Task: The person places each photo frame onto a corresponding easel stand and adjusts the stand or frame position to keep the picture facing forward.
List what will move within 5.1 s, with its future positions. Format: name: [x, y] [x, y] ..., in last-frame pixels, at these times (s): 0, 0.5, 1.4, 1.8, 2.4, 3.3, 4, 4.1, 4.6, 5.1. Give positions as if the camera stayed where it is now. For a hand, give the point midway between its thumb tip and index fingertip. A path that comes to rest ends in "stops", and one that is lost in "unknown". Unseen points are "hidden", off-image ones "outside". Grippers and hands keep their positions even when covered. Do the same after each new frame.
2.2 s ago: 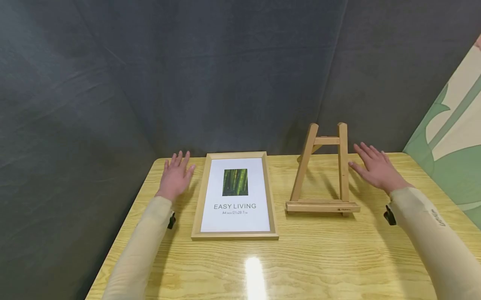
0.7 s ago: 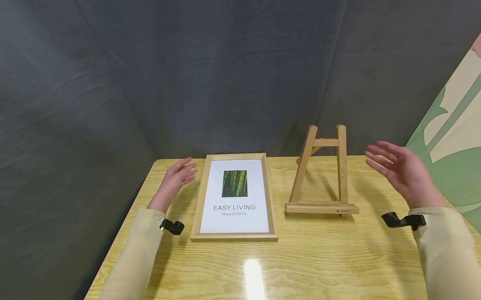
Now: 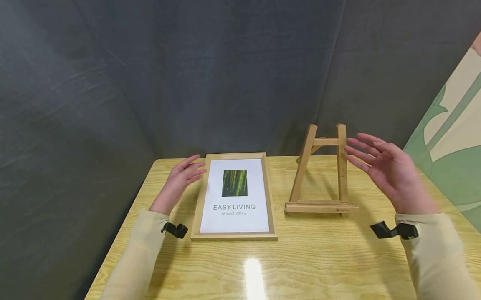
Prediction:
left hand: [204, 160] [209, 161] [212, 170] [208, 174] [201, 180] [202, 180] [204, 181] [204, 182] [203, 181] [202, 179]
right hand: [370, 139] [342, 147] [293, 171] [284, 178] [280, 176] [277, 174] [273, 178] stops

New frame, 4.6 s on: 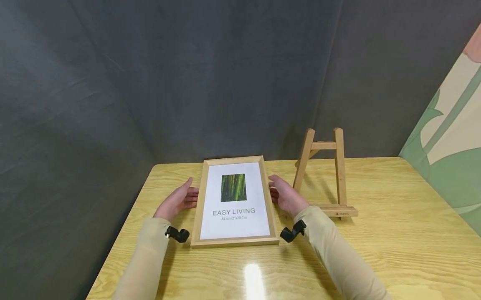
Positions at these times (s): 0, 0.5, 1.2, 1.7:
wooden photo frame with Easy Living print: [234, 200] [234, 198] [230, 190] [228, 178]
left hand: [202, 185] [200, 183] [199, 188] [192, 178]
right hand: [274, 182] [272, 180] [270, 175] [271, 171]

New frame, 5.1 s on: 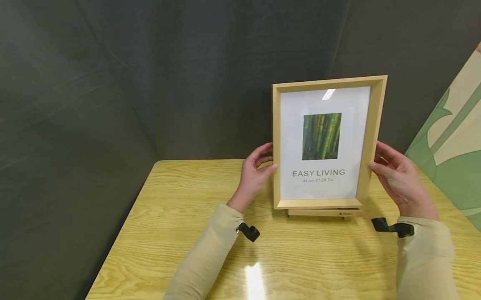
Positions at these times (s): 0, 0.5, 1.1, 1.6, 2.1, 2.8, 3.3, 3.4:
left hand: [281, 154] [280, 155] [278, 160] [277, 189] [283, 194] stops

